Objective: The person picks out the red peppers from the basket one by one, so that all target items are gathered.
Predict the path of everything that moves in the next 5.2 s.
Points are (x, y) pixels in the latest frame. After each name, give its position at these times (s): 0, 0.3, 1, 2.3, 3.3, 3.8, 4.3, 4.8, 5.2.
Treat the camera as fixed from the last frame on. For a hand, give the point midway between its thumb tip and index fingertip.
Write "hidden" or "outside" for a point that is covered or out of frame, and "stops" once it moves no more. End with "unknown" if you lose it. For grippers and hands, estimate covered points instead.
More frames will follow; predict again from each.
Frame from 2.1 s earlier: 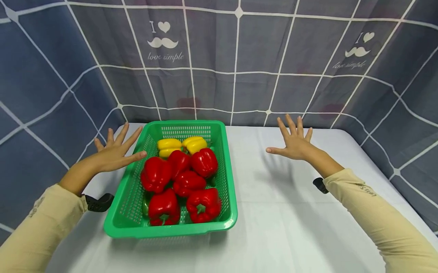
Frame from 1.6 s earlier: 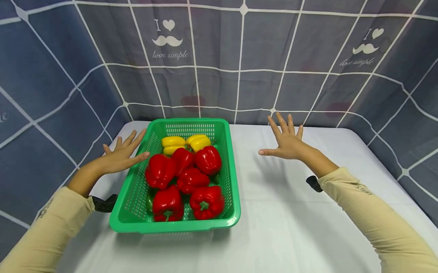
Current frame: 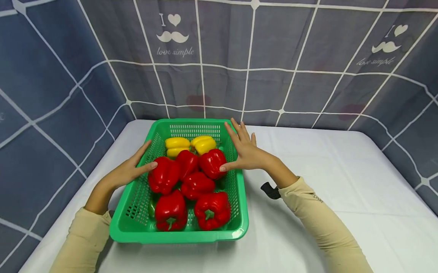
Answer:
right hand: (221, 145) (217, 147) (210, 159) (211, 162) (211, 163) (211, 163) (211, 160) (212, 157) (214, 155)

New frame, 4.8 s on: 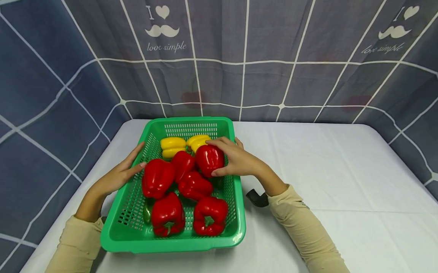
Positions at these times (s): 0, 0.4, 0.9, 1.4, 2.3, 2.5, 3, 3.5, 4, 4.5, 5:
red bell pepper: (209, 160) (211, 157) (215, 152) (219, 149) (223, 144) (226, 142) (230, 140) (238, 137) (247, 135) (251, 136) (253, 140)
right hand: (207, 159) (209, 156) (213, 150) (216, 147) (222, 142) (224, 141) (228, 139) (237, 135) (245, 133) (250, 134) (251, 137)

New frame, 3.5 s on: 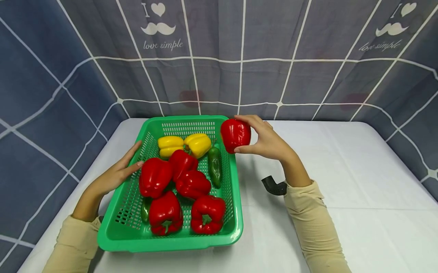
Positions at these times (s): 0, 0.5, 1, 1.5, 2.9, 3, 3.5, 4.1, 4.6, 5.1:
red bell pepper: (235, 136) (244, 133) (249, 135) (251, 138) (249, 146) (249, 146) (250, 147) (253, 149) (254, 150) (249, 152)
right hand: (234, 134) (243, 131) (247, 132) (249, 135) unknown

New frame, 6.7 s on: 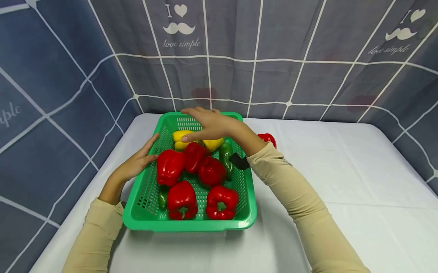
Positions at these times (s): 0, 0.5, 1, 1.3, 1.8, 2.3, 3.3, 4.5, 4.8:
large red bell pepper: (170, 168) (170, 168) (170, 168) (170, 168) (170, 168) (171, 165) (203, 135) (271, 124) (280, 127)
right hand: (179, 125) (164, 145) (162, 156) (162, 162) (162, 165) (164, 163) (197, 135) (268, 123) (278, 127)

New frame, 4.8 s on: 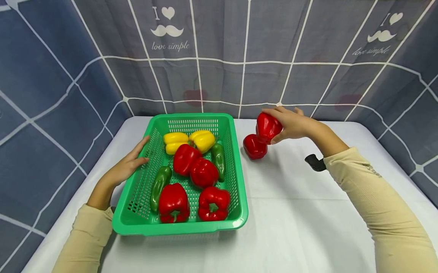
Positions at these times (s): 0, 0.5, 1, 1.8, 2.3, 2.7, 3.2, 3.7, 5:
large red bell pepper: (269, 127) (276, 131) (279, 134) (279, 141) (278, 144) stops
right hand: (267, 127) (275, 131) (277, 133) (278, 141) (277, 145) (277, 145) (279, 144) (280, 142) (249, 125)

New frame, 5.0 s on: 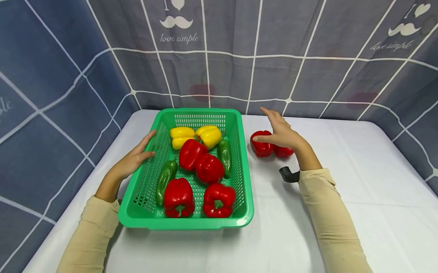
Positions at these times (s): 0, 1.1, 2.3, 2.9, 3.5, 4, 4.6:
red bell pepper: (192, 155) (192, 155) (184, 160) (183, 163) (184, 160) (186, 159) (188, 157)
right hand: (256, 123) (199, 145) (181, 163) (182, 163) (182, 168) (184, 169) (185, 163)

